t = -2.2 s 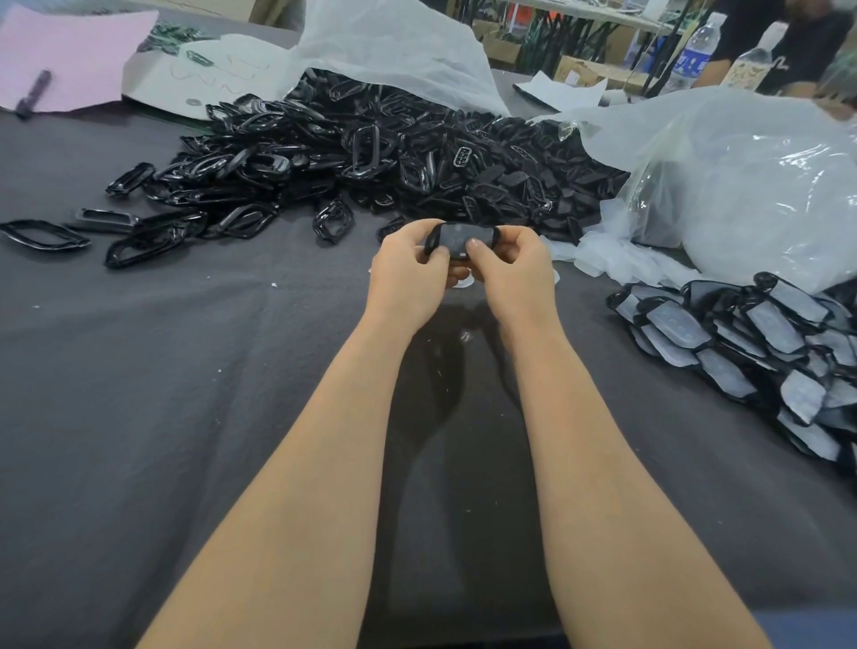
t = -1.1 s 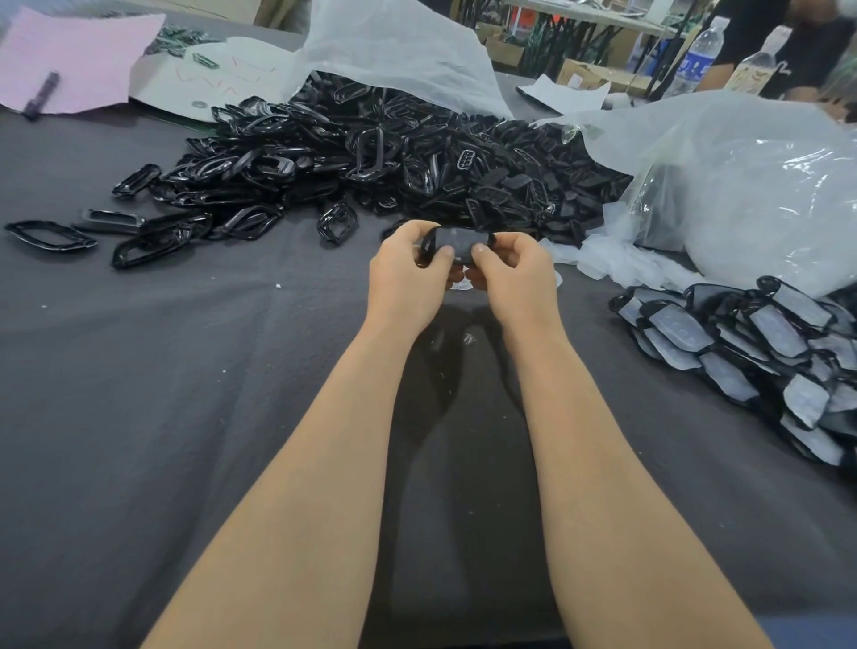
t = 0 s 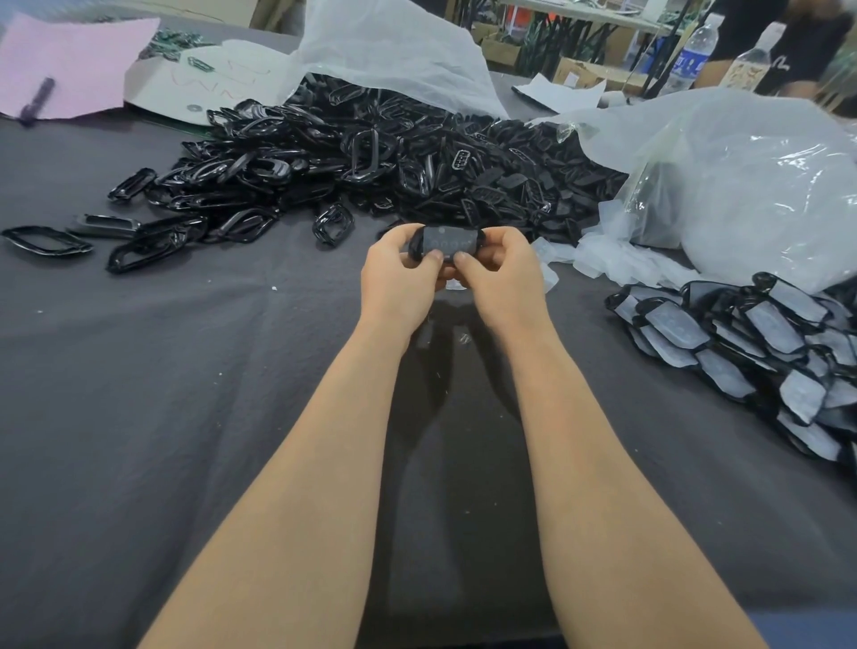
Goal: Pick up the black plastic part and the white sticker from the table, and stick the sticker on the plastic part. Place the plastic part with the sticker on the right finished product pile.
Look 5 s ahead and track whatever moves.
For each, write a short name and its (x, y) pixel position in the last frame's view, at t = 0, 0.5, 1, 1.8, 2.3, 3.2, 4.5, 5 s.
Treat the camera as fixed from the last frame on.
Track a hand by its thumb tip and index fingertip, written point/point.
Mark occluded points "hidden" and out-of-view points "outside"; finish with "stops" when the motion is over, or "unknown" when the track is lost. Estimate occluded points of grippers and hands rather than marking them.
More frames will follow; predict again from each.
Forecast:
black plastic part with sticker: (446, 242) (500, 237) (701, 313) (679, 326) stops
black oval plastic part: (332, 225) (332, 225) (332, 225) (332, 225) (335, 224) (340, 224) (422, 226) (425, 223)
left hand: (431, 256)/(434, 231) (482, 245)/(482, 220) (669, 302)/(668, 272) (491, 209)/(499, 189) (277, 223)/(272, 230) (334, 230)/(330, 228) (397, 224)/(401, 206) (390, 222)/(400, 200)
right hand: (456, 255)/(468, 236) (513, 248)/(527, 221) (720, 323)/(729, 311) (531, 245)/(531, 240) (310, 251)/(306, 252) (400, 216)/(404, 194) (458, 238)/(465, 236) (460, 241)/(466, 230)

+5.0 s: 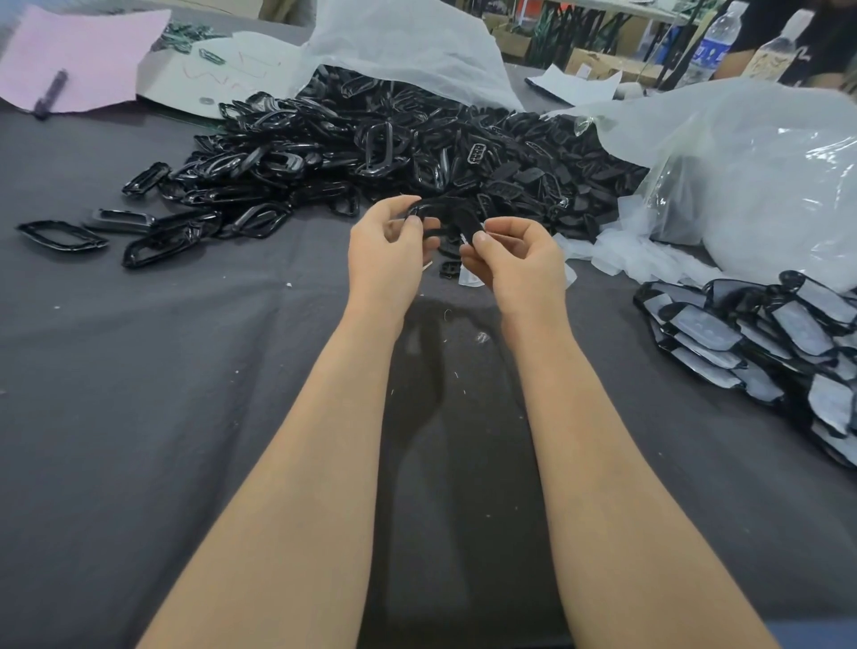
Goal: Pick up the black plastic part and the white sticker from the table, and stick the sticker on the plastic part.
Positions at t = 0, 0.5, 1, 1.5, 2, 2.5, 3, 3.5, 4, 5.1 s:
black oval plastic part: (443, 219) (453, 222) (458, 226) (457, 236) (424, 218) (433, 218) (430, 216) (433, 217) (454, 206) (459, 217)
translucent white sticker: hidden hidden hidden hidden hidden (496, 258) (490, 218) (475, 213) (470, 231) (468, 253)
left hand: (407, 219)/(417, 196) (435, 229)/(444, 203) (440, 230)/(448, 205) (442, 237)/(443, 223) (406, 224)/(401, 209) (414, 228)/(408, 207) (410, 226)/(406, 207) (417, 228)/(415, 212) (442, 225)/(453, 219) (444, 237)/(456, 236)
right hand: (478, 238)/(485, 227) (477, 235)/(479, 221) (475, 230)/(484, 226) (474, 234)/(488, 231) (466, 260)/(484, 254) (494, 255)/(487, 263) (502, 235)/(508, 225) (496, 220)/(499, 217) (483, 233)/(488, 226) (474, 234)/(472, 254)

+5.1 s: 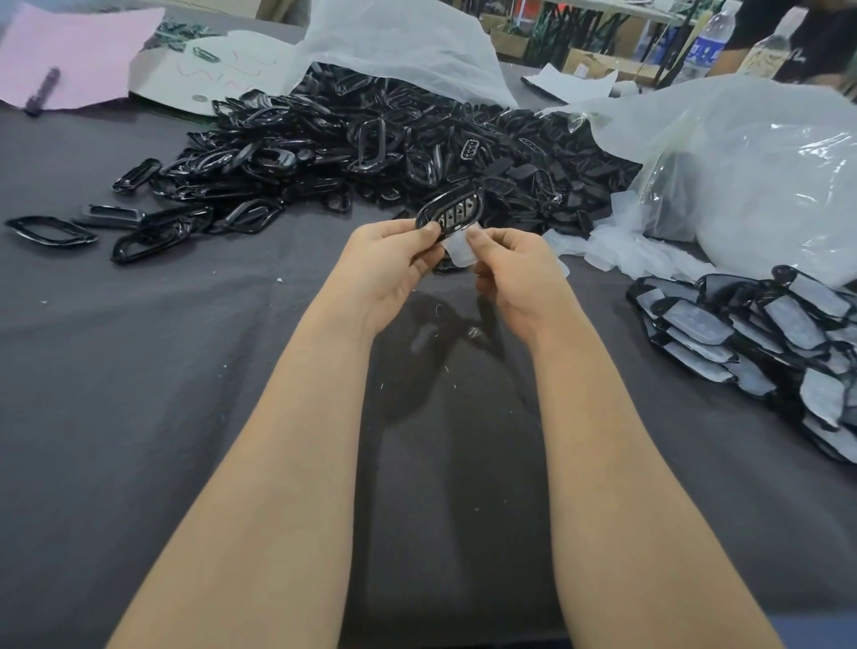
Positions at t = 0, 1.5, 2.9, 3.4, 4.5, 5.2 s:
black oval plastic part: (450, 211) (449, 218) (429, 201) (441, 210) (422, 200) (419, 211)
translucent white sticker: (459, 248) (453, 255) (442, 237) (453, 245) (436, 234) (509, 216)
left hand: (435, 232)/(447, 230) (429, 231)/(444, 228) (415, 220)/(428, 217) (423, 228)/(439, 224) (409, 220)/(422, 220) (395, 224)/(408, 217)
right hand: (466, 229)/(463, 248) (449, 248)/(466, 252) (483, 216)/(487, 228) (465, 226)/(458, 223) (483, 219)/(483, 263) (528, 237)/(522, 215)

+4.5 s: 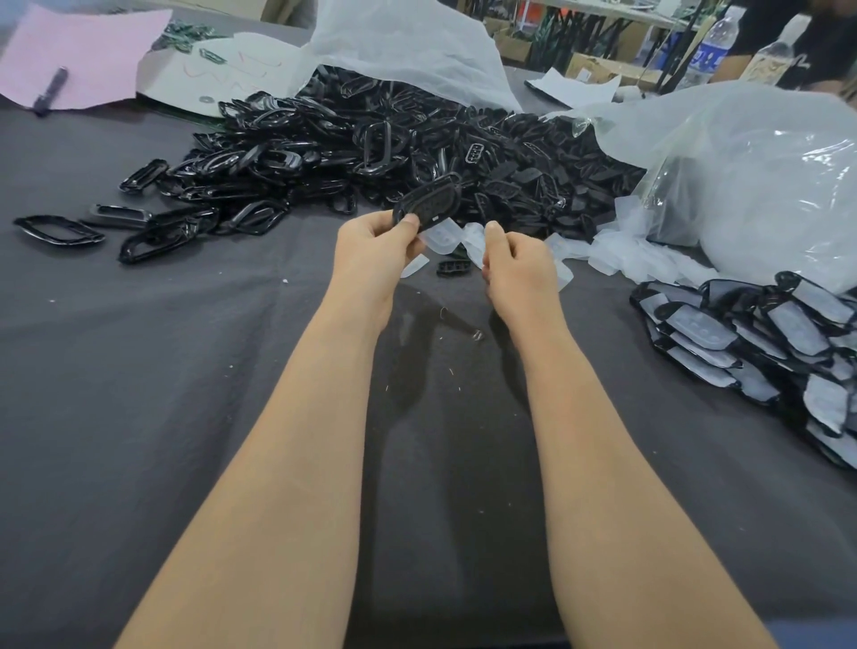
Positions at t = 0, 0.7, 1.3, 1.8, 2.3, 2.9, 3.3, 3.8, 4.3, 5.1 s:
black oval plastic part: (427, 203) (424, 214) (456, 228) (432, 222) (424, 218) (426, 219) (428, 219) (429, 220) (454, 221) (455, 222)
translucent white sticker: (441, 237) (514, 220) (533, 223) (550, 225) hidden hidden hidden hidden hidden hidden
translucent white sticker: hidden hidden hidden hidden hidden (488, 232) (497, 220) (500, 216) (466, 218) (465, 222)
small white sticker piece: hidden hidden hidden hidden hidden (477, 240) (470, 282) stops
left hand: (414, 222)/(427, 223) (400, 226)/(413, 220) (438, 231)/(448, 218) (413, 226)/(420, 212) (404, 223)/(407, 211) (405, 222)/(409, 212) (407, 225)/(409, 213) (408, 225)/(410, 213) (456, 224)/(451, 217) (446, 226)/(452, 215)
right hand: (488, 222)/(487, 266) (532, 241)/(526, 219) (478, 221)/(469, 242) (528, 228)/(533, 209) (535, 281)/(543, 264) (509, 230)/(494, 228) (505, 234)/(499, 219) (511, 215)/(513, 211) (484, 213)/(482, 208) (493, 213)/(487, 214)

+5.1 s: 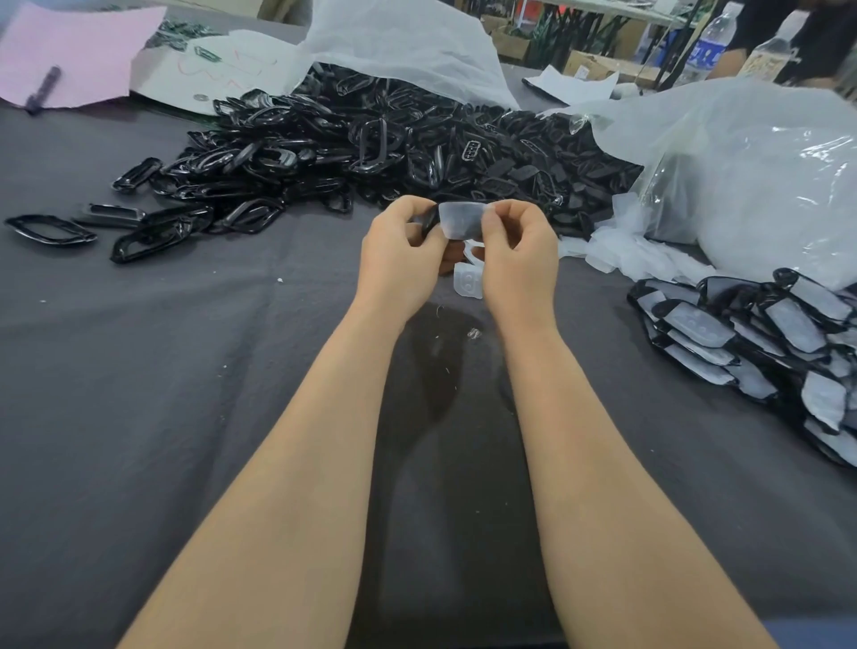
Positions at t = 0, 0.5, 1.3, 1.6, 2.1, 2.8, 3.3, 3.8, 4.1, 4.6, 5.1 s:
black oval plastic part: (453, 221) (458, 223) (469, 228) (455, 227) (453, 230) (455, 230) (440, 235) (448, 242) (449, 241) (457, 236) (458, 231)
translucent white sticker: (462, 221) (469, 224) (474, 228) (458, 227) (457, 228) (458, 229) (444, 230) (454, 242) (454, 241) (458, 234) (459, 228)
left hand: (443, 225)/(449, 214) (450, 224)/(454, 215) (451, 216)/(454, 217) (441, 229)/(446, 218) (443, 225)/(442, 222) (437, 238)/(447, 222) (442, 231)/(452, 221) (439, 230)/(457, 221) (435, 232)/(454, 222) (441, 236)/(439, 231) (451, 236)/(440, 228)
right hand: (490, 212)/(485, 212) (494, 215)/(496, 209) (494, 216)/(492, 219) (475, 225)/(478, 220) (464, 231)/(475, 221) (472, 226)/(477, 219) (453, 228)/(459, 229) (469, 230)/(468, 228) (468, 231)/(468, 228) (479, 232)/(486, 224) (461, 240)/(483, 226)

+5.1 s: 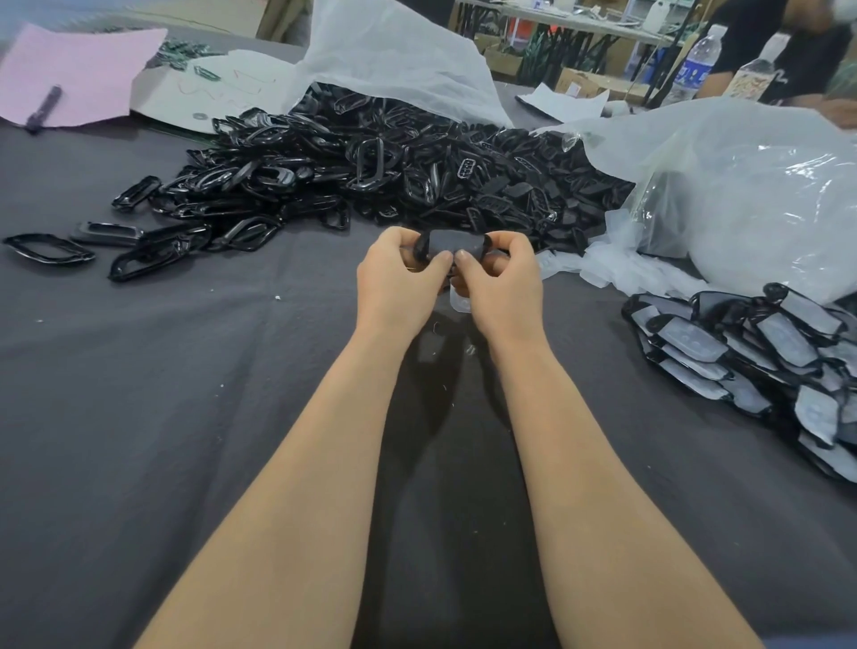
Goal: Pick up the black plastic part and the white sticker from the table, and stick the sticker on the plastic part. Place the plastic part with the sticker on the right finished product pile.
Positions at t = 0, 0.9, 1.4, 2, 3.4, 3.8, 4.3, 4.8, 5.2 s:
black oval plastic part: (453, 246) (444, 246) (445, 249) (447, 257) (509, 258) (695, 320) hidden hidden hidden
translucent white sticker: (454, 244) (445, 244) (446, 249) (451, 257) (512, 258) (698, 321) hidden hidden hidden
left hand: (445, 251)/(435, 244) (435, 249)/(424, 240) (419, 250)/(423, 242) (429, 248)/(431, 247) (496, 252)/(493, 248) (677, 304)/(658, 291) (641, 262)/(628, 256) (303, 199)/(307, 186) (196, 200)/(201, 180)
right hand: (456, 255)/(477, 241) (456, 253)/(470, 239) (458, 257)/(470, 240) (470, 255)/(472, 245) (528, 255)/(538, 251) (739, 324)/(732, 329) (697, 293)/(699, 277) (331, 232)/(329, 221) (239, 246)/(245, 222)

